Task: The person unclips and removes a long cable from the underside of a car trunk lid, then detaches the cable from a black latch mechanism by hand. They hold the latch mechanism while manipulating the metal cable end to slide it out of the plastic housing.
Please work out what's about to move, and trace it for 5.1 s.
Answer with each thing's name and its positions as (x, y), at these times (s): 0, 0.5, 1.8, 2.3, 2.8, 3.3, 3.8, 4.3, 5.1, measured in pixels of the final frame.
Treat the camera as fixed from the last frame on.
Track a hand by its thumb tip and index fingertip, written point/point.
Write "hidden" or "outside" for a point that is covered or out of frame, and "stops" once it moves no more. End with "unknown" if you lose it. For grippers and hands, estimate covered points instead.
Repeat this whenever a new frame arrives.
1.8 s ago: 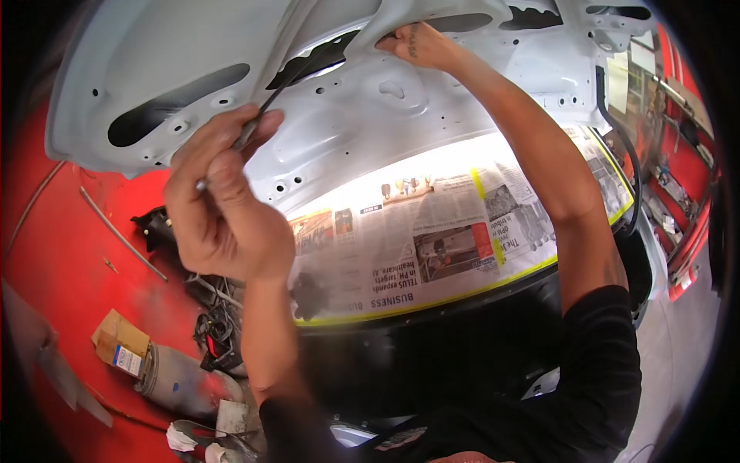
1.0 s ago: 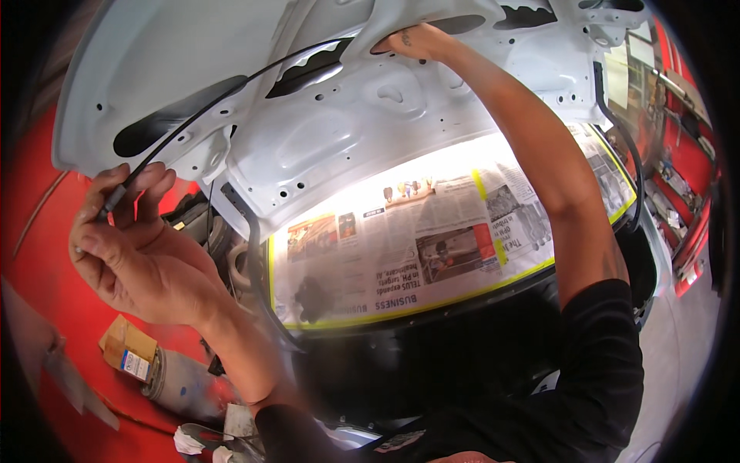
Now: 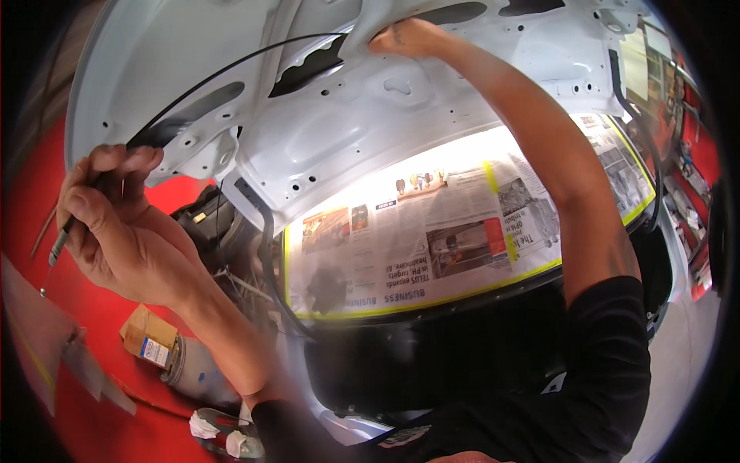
long black release cable: (220, 73) (124, 144) (209, 75) (213, 70) (218, 64) (227, 54) (325, 19) (297, 41) (436, 28)
left hand: (73, 205)/(99, 153) (177, 202)/(169, 183) (246, 213)/(236, 200) (266, 285)/(275, 278) (299, 323)/(304, 332) (279, 232)/(256, 207) (239, 12)/(263, 0) outside (397, 62)/(382, 37)
right hand: (388, 46)/(383, 46) (408, 43)/(408, 33) (388, 34)/(387, 34) unknown

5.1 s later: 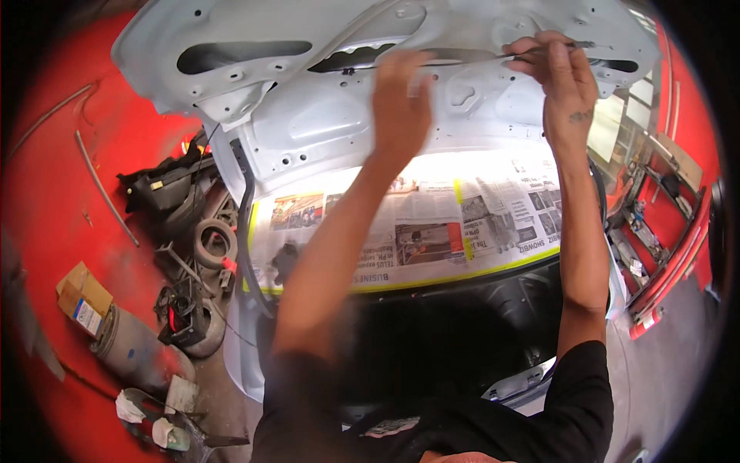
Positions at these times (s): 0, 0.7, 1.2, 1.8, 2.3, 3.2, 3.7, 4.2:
long black release cable: (457, 63) (408, 61) (396, 57) (410, 60) (359, 70) (245, 156) (293, 168) (336, 180)
left hand: (426, 77)/(423, 56) (361, 83)/(340, 64) (342, 101)/(324, 74) (347, 126)/(341, 107) (502, 338)/(550, 331) (284, 240)/(275, 223) (236, 247)/(219, 232) (233, 250)/(216, 235)
right hand: (554, 45)/(531, 33) (510, 17)/(492, 9) (493, 15)/(486, 13) (509, 40)/(502, 27) (508, 49)/(500, 30) (522, 87)/(514, 68) unknown

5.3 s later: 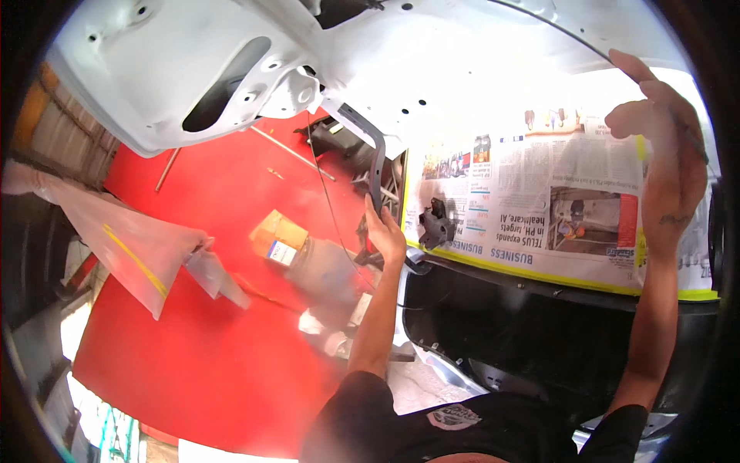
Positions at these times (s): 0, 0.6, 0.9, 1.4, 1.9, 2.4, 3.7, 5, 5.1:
long black release cable: (543, 20) outside outside outside outside outside outside outside outside
left hand: (385, 207)/(368, 195) (394, 206)/(377, 193) (393, 208)/(375, 195) (415, 160)/(405, 142) (421, 45)/(395, 19) (415, 2)/outside outside outside outside

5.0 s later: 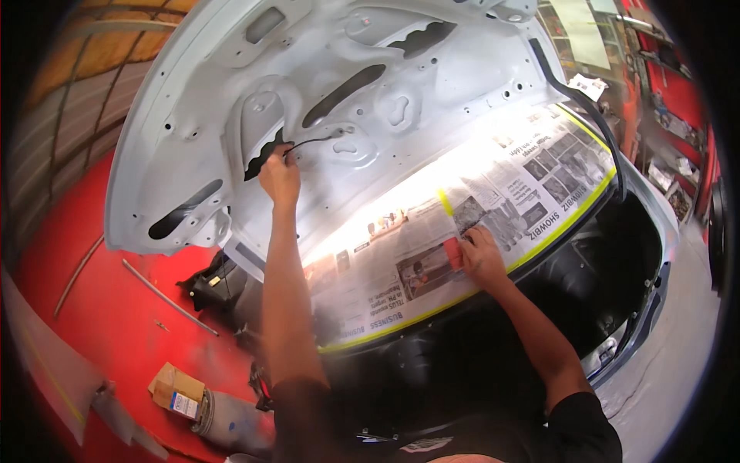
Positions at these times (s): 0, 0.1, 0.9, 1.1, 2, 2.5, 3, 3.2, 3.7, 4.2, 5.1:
long black release cable: (312, 140) (313, 142) (325, 125) (355, 125) (345, 152) (351, 142) (340, 144) (341, 136) (368, 144) (366, 139) (333, 125)
left hand: (290, 154)/(289, 147) (289, 154)/(289, 148) (295, 144)/(292, 140) (302, 146)/(300, 142) (333, 165)/(310, 153) (347, 153)/(330, 136) (343, 145)/(325, 137) (342, 143)/(323, 132) (380, 136)/(360, 120) (318, 163)/(289, 149) (345, 129)/(334, 136)
right hand: (464, 250)/(462, 245) (465, 252)/(463, 245) (455, 236)/(450, 222) (409, 180)/(405, 136) (408, 148)/(396, 142) (373, 142)/(366, 136) (372, 122)/(375, 117) (394, 92)/(386, 89) (456, 107)/(435, 84) (567, 92)/(535, 68) (221, 77)/(270, 78)

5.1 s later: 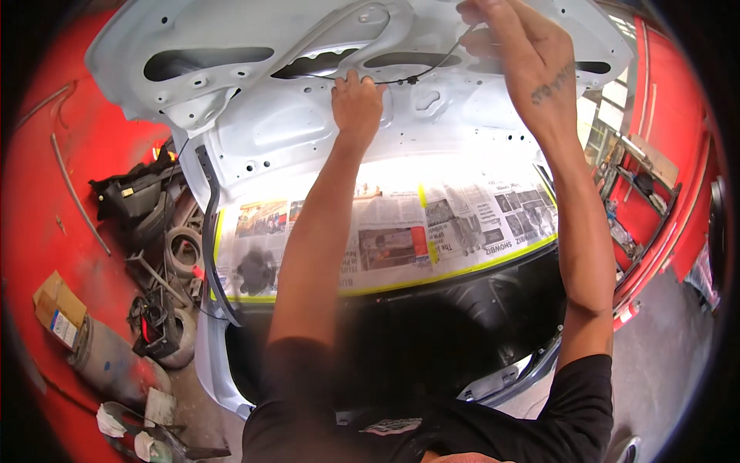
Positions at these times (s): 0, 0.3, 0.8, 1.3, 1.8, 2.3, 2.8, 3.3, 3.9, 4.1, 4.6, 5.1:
long black release cable: (416, 78) (413, 74) (394, 81) (407, 72) (405, 75) (394, 80) (404, 88) (407, 90) (419, 107) (428, 123) (429, 139) (440, 124)
left hand: (383, 88)/(368, 88) (383, 90)/(368, 92) (372, 96)/(367, 88) (374, 89)/(366, 82) (377, 89)/(363, 81) (379, 90)/(363, 88) (381, 99)/(362, 93) (377, 106)/(363, 99) (369, 103)/(364, 97) (364, 106)/(364, 92) (369, 110)/(358, 93) (374, 89)/(366, 75)
right hand: outside/(478, 19) (447, 6)/(444, 21) (370, 21)/(375, 25) outside/(421, 12) outside/(420, 8) outside outside/(400, 1) outside/(396, 3) (534, 68)/(513, 69) (550, 149)/(529, 141) (509, 229)/(500, 219) (520, 249)/(508, 228)

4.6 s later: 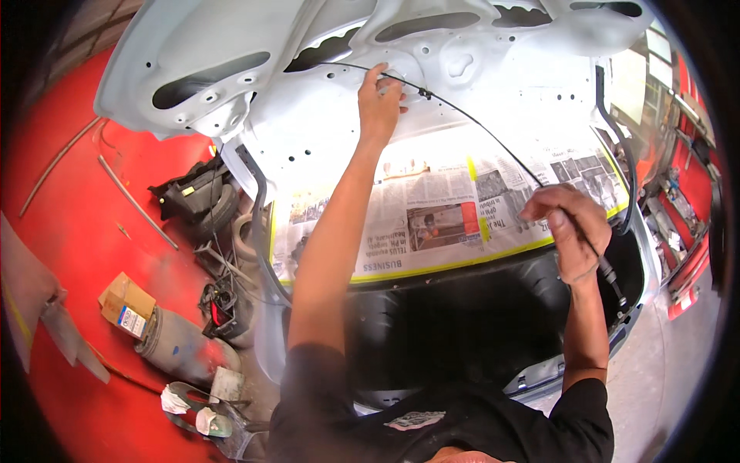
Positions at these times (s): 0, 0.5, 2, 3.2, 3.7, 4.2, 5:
long black release cable: (457, 109) (463, 91) hidden (493, 110) (518, 90) (434, 77) (424, 6)
left hand: (396, 85)/(382, 69) (392, 63)/(384, 49) (280, 74)/(257, 57) (253, 74)/(253, 85) (265, 79)/(260, 75) (290, 64)/(298, 58) (296, 52)/(302, 52)
right hand: (550, 211)/(539, 198) (561, 236)/(547, 210) unknown

